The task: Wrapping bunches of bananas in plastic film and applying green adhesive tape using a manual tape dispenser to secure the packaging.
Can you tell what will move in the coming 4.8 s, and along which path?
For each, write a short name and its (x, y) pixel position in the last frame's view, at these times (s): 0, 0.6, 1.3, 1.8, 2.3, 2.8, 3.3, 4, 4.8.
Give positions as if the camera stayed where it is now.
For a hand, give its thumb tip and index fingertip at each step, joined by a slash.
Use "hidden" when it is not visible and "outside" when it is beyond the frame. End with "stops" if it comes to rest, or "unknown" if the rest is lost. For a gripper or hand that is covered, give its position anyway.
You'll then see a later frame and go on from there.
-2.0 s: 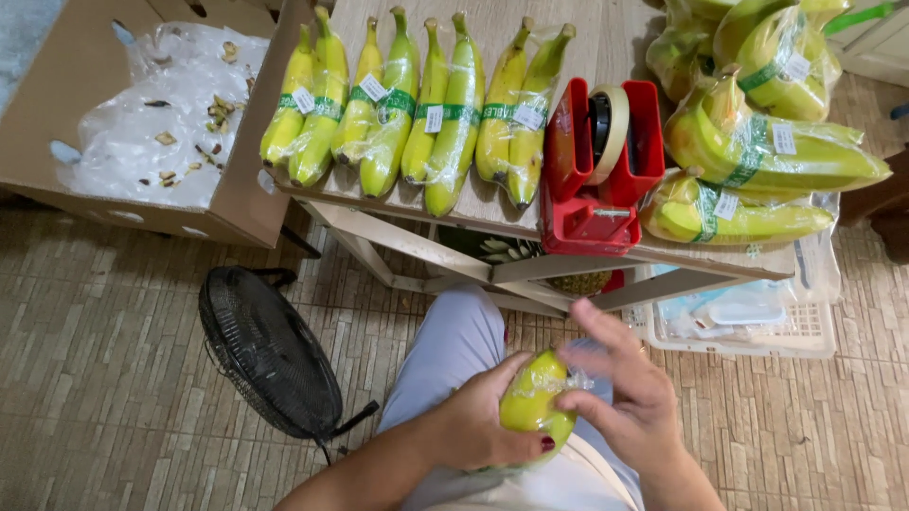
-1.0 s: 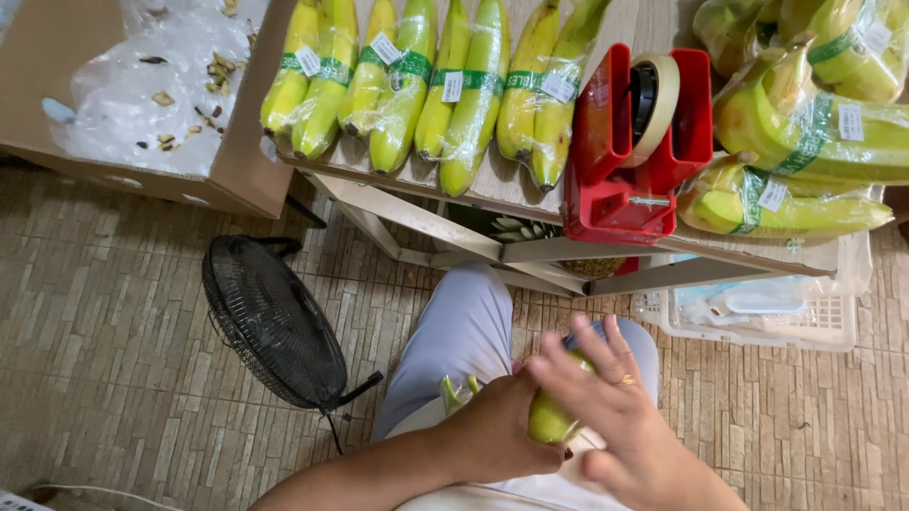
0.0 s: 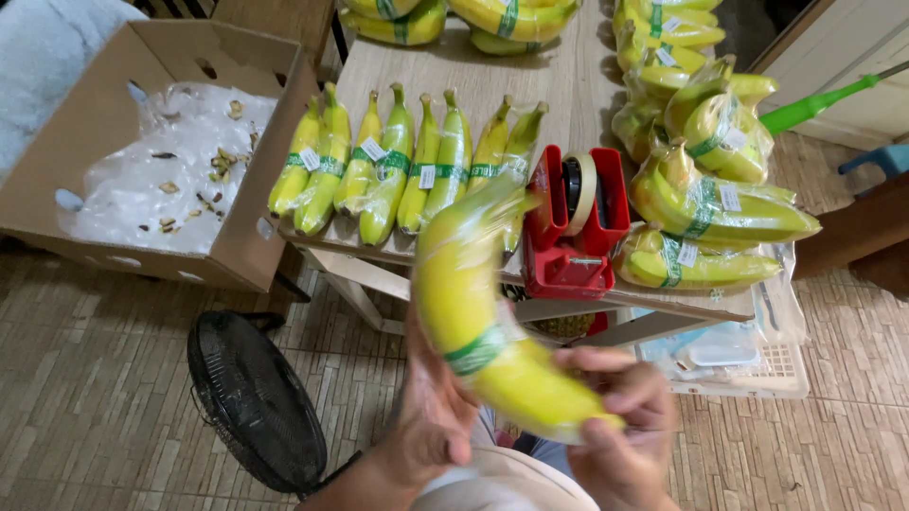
plastic-wrapped banana pair with green band: (476, 338) (446, 328) (514, 291) (508, 293) (507, 299) (507, 305) (540, 395) (517, 392) (490, 393)
left hand: (482, 425)/(428, 279) (491, 349)/(449, 303) (546, 301)/(474, 266) (539, 301)/(498, 282) (539, 309)/(478, 284) (540, 327)/(475, 280) (549, 462)/(519, 328) (518, 421)/(516, 337) (491, 365)/(497, 307)
right hand: (591, 422)/(609, 408) (588, 231)/(583, 235) (616, 346)/(598, 342) (584, 337)/(564, 346) (593, 272)/(590, 270) (586, 298)/(591, 289) (581, 401)/(579, 346) (585, 230)/(584, 239) (584, 293)/(578, 301)

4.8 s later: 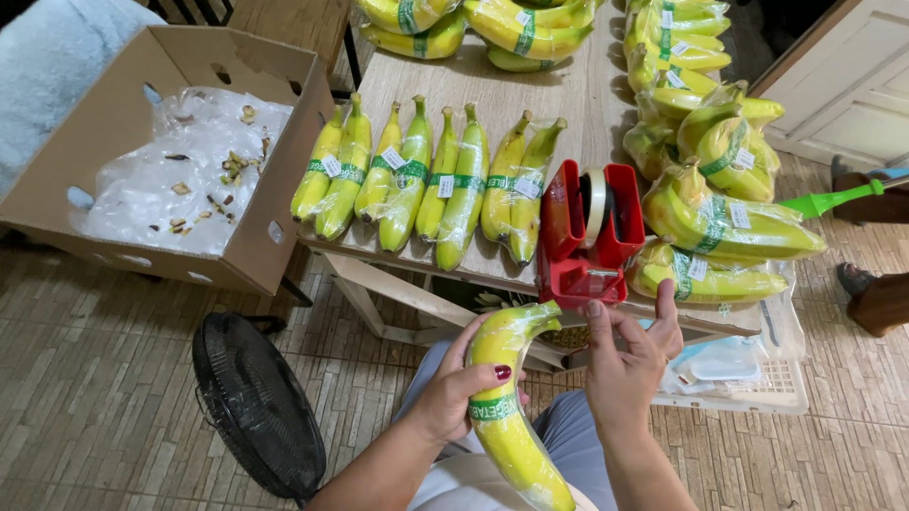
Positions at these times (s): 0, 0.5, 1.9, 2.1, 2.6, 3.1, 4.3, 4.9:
plastic-wrapped banana pair with green band: (500, 402) (521, 381) (532, 412) (518, 405) (511, 388) (551, 384) (569, 371) (544, 360)
left hand: (503, 374)/(506, 317) (526, 400)/(528, 313) (532, 449)/(540, 346) (506, 427)/(513, 322) (518, 416)/(509, 319) (580, 358)/(588, 330) (604, 337)/(616, 316) (583, 343)/(594, 324)
right hand: (594, 305)/(587, 313) (584, 359)/(574, 378) (572, 373)/(574, 386) (582, 351)/(590, 343) (594, 242)/(592, 252) (633, 292)/(622, 294) (620, 347)/(613, 351) (709, 278)/(599, 301)

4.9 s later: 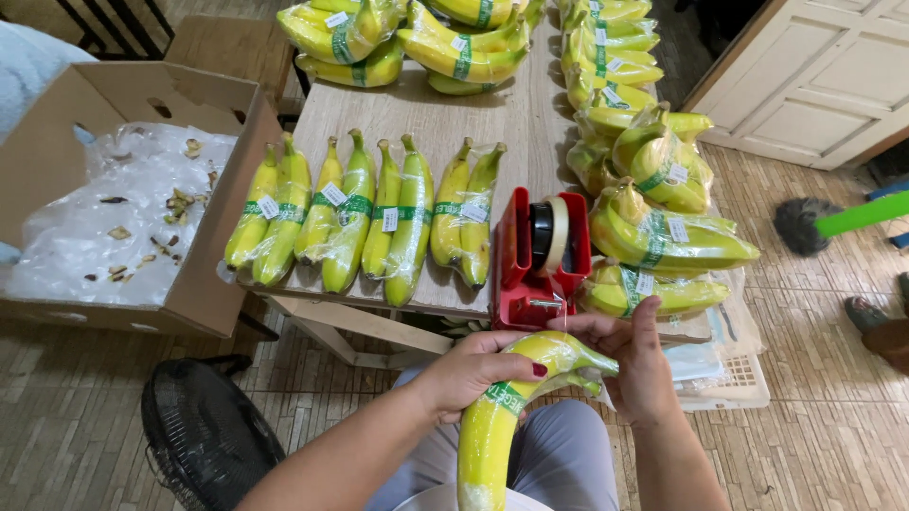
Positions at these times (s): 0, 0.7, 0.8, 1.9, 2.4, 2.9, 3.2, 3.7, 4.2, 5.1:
plastic-wrapped banana pair with green band: (504, 395) (483, 421) (481, 420) (511, 463) (495, 452) (465, 444) (455, 442) (440, 422) (433, 428) (439, 422)
left hand: (540, 376)/(553, 351) (520, 404)/(533, 367) (519, 403)/(534, 364) (524, 491)/(546, 434) (515, 470)/(520, 504) (469, 475)/(455, 414) (467, 465)/(453, 413) (441, 432)/(456, 391) (436, 432)/(478, 413) (402, 400)/(421, 377)
right hand: (656, 300)/(555, 328) (548, 316)/(547, 317) (547, 317)/(547, 317) (553, 416)/(536, 408) (531, 485)/(513, 414) (572, 299)/(569, 295) (561, 280)/(553, 277) (545, 410)/(538, 421) (490, 463)/(527, 447) (561, 286)/(553, 279)

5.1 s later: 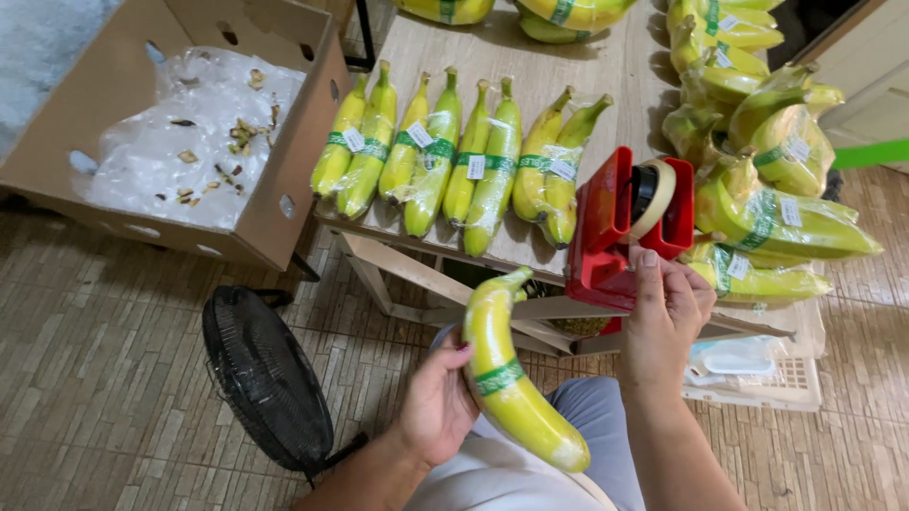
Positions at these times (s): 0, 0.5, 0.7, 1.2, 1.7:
plastic-wrapped banana pair with green band: (501, 378) (508, 388) (509, 382) (536, 372) (563, 422)
left hand: (468, 351)/(485, 332) (499, 370)/(508, 338) (486, 370)/(500, 334) (549, 426)/(540, 365) (584, 494)/(555, 415)
right hand: (651, 256)/(640, 249) (655, 253)/(653, 257) (659, 279)/(657, 288) (641, 356)/(638, 346) (616, 457)/(623, 346)

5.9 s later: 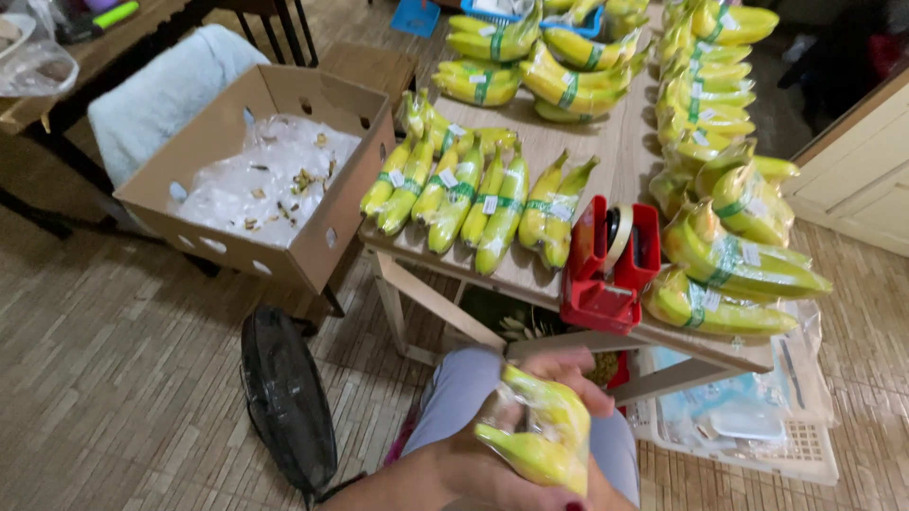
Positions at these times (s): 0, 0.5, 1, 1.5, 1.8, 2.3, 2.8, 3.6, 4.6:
plastic-wrapped banana pair with green band and oval sticker: (544, 429) (551, 427) (557, 426) (548, 405) (545, 399) (557, 408) (566, 443) (535, 421) (562, 298)
left hand: (564, 486)/(573, 362) (582, 472)/(585, 396) (585, 472)/(588, 397) (572, 432)/(579, 369) (571, 434)/(562, 366) (587, 459)/(565, 378) (589, 486)/(568, 395) (525, 398)/(538, 385) (600, 347)/(533, 271)

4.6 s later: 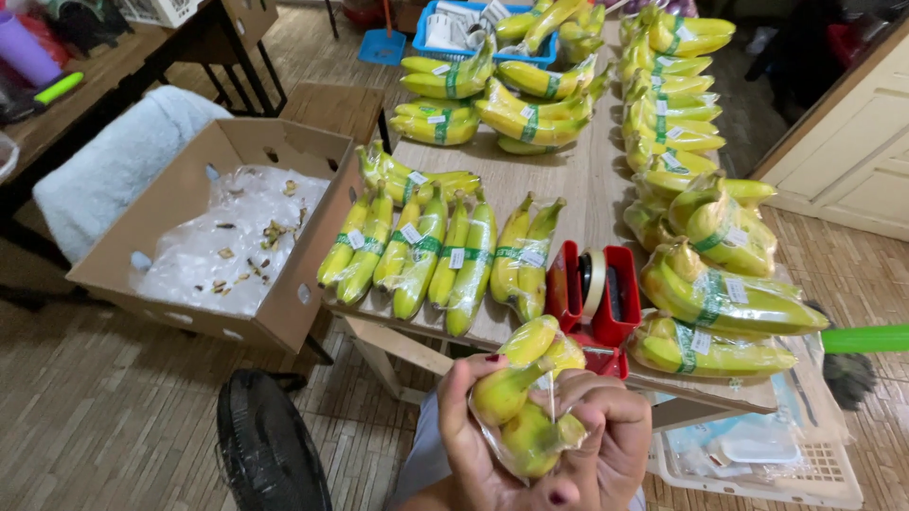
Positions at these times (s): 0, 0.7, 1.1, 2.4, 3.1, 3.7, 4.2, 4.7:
plastic-wrapped banana pair with green band and oval sticker: (528, 397) (491, 451) (485, 459) (512, 478) (509, 493) (498, 479) (508, 501) (503, 510)
left hand: (573, 464)/(492, 368) (500, 445)/(489, 363) (485, 428)/(499, 372) (528, 461)/(533, 393) (521, 470)/(536, 402) (505, 446)/(519, 384) (521, 491)/(529, 395) (513, 499)/(537, 435)
right hand: (594, 421)/(574, 421) (508, 419)/(538, 407) (625, 348)/(611, 345) (542, 432)/(555, 451) (625, 339)/(608, 344) (609, 399)/(602, 404) (528, 465)/(533, 482) (632, 403)/(640, 399)

